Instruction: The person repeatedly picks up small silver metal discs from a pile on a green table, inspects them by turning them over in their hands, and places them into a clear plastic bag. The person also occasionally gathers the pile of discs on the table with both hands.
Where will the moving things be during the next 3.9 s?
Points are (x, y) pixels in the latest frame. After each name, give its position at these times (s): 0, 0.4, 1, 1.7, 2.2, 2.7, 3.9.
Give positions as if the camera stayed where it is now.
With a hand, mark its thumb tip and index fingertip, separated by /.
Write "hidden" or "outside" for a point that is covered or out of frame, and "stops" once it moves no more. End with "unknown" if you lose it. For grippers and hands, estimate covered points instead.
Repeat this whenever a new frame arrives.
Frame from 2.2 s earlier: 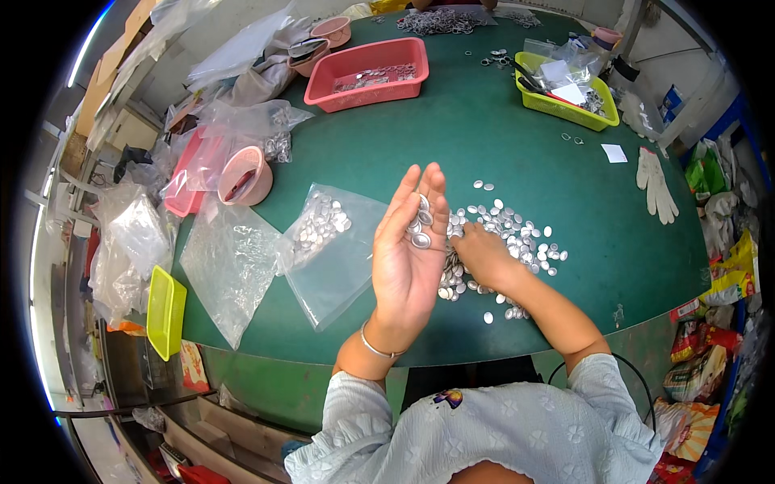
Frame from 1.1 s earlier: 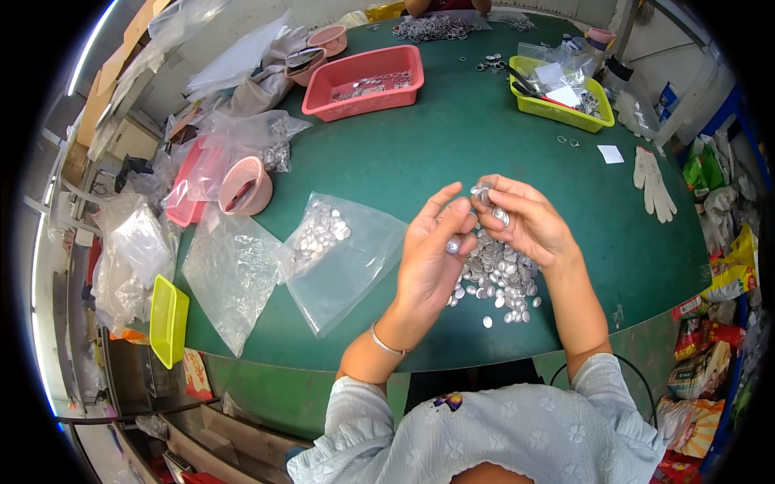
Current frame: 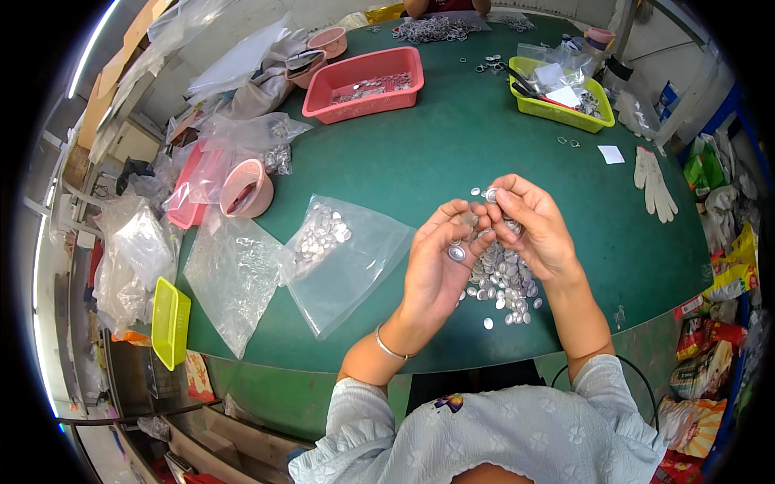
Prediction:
small bunch of silver oval discs: (504, 214) (511, 212) (510, 214) (511, 212) (514, 215) (510, 217) (518, 224)
left hand: (458, 212)/(470, 206) (473, 211)/(484, 207) (473, 216)/(474, 194) (478, 210)/(494, 206) (473, 220)/(481, 202) (483, 224)/(486, 209) (478, 210)/(494, 214)
right hand: (503, 190)/(491, 192) (491, 206)/(487, 202) (507, 195)/(488, 181) (497, 206)/(482, 195) (519, 206)/(497, 180) (520, 220)/(494, 174) (533, 188)/(494, 173)

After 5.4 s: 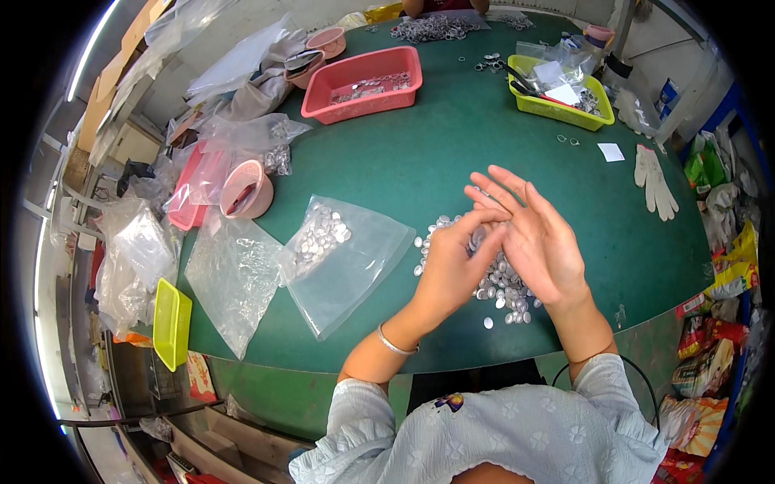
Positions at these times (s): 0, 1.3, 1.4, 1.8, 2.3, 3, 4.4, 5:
handful of silver oval discs: (475, 240) (430, 228) (433, 231) (479, 243) (396, 295) (373, 307) (332, 238) hidden
left hand: (503, 231)/(502, 222) (411, 195)/(434, 177) (423, 197)/(438, 187) (477, 216)/(490, 206) (387, 278)/(383, 258) (360, 294)/(356, 275) (320, 251)/(304, 236) (459, 249)/(460, 229)
right hand: (532, 185)/(490, 172) (475, 274)/(474, 257) (476, 271)/(476, 255) (480, 265)/(477, 254) (477, 253)/(483, 249) unknown

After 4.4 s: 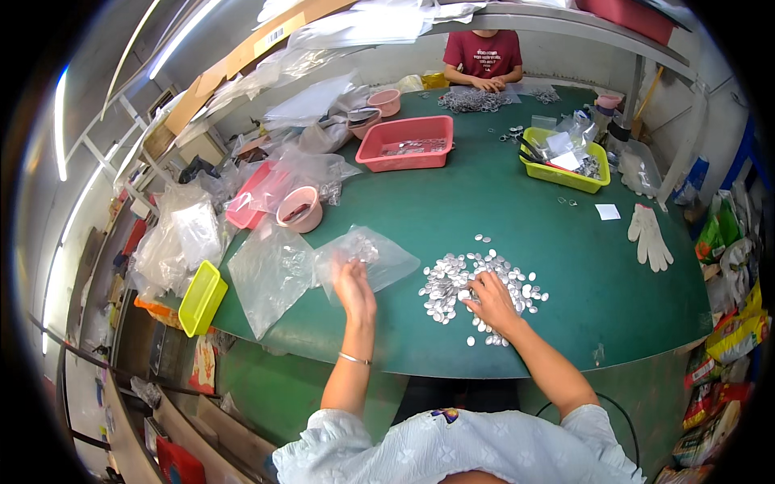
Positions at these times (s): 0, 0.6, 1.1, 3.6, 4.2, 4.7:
handful of silver oval discs: hidden hidden (477, 279) (473, 284) (460, 292) (464, 289)
left hand: (349, 259)/(339, 249) (455, 278)/(460, 264) (466, 263)/(468, 251) (470, 264)/(486, 266) (459, 265)/(476, 264) (462, 269)/(481, 265)
right hand: (467, 302)/(471, 287) (470, 294)/(476, 289) (490, 260)/(488, 268) outside (454, 306)/(451, 288) (465, 301)/(466, 289)

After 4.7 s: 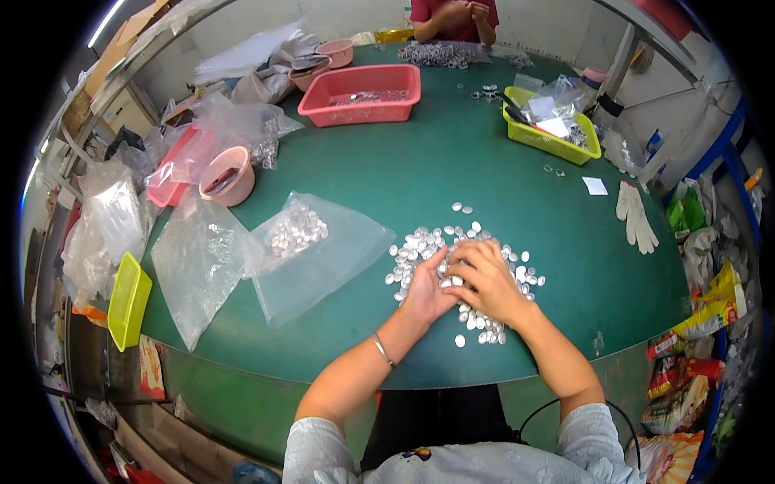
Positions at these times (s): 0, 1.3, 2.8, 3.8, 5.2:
left hand: (444, 247)/(468, 242) (448, 254)/(467, 231) (441, 241)/(465, 228) (433, 239)/(455, 223) (439, 239)/(460, 226)
right hand: (451, 289)/(453, 274) (478, 250)/(477, 249) (490, 239)/(482, 237) (474, 251)/(470, 255) (491, 235)/(482, 243)

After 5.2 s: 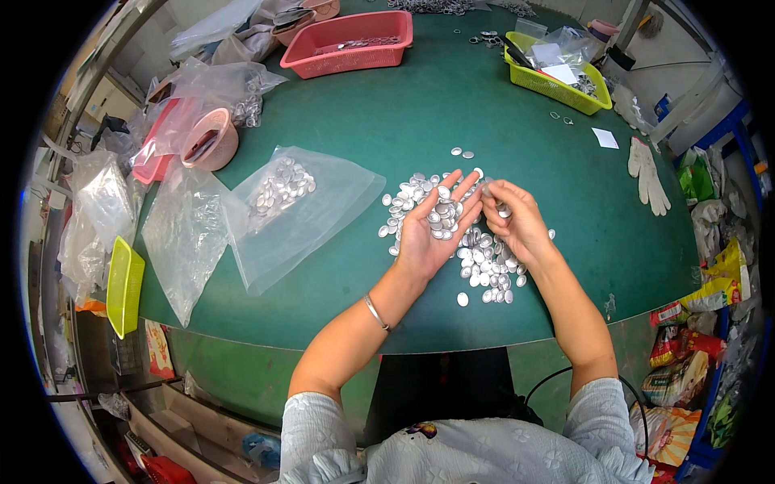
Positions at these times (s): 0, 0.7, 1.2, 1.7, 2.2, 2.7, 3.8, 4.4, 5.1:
handful of silver oval discs: (443, 214) (456, 225) (451, 222) (449, 222) (446, 221) (444, 218) (446, 219) (446, 219) (449, 227)
left hand: (436, 186)/(459, 172) (457, 202)/(479, 190) (448, 191)/(472, 178) (443, 190)/(469, 177) (439, 189)/(466, 176) (436, 187)/(461, 174) (436, 187)/(465, 175) (436, 187)/(463, 174) (468, 203)/(477, 202)
right hand: (495, 182)/(485, 191) (473, 201)/(470, 197) (466, 205)/(467, 199) (507, 174)/(501, 179) (465, 214)/(468, 212) (504, 175)/(498, 184) (503, 175)/(493, 187) (468, 208)/(468, 208) (485, 195)/(482, 198)

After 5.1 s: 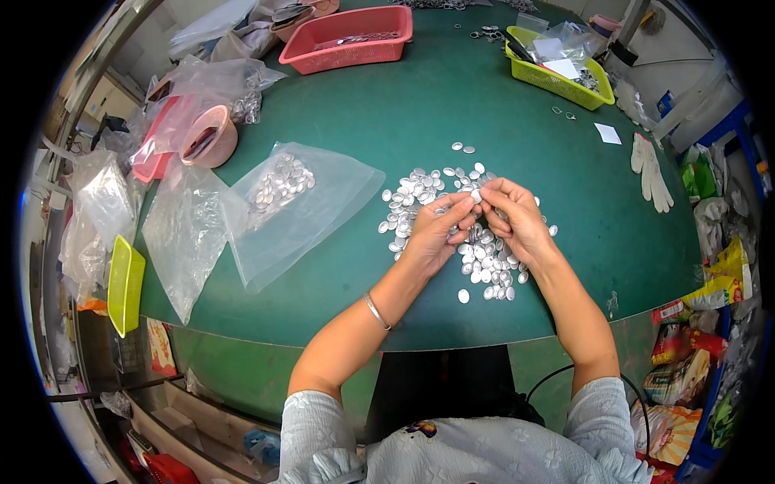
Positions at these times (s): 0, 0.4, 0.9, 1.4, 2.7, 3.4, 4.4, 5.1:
right hand: (486, 190)/(483, 194) (487, 187)/(477, 189) (488, 185)/(474, 190) (481, 191)/(475, 192) (478, 200)/(464, 189) (485, 186)/(463, 189) (487, 182)/(467, 194) (486, 182)/(469, 197)

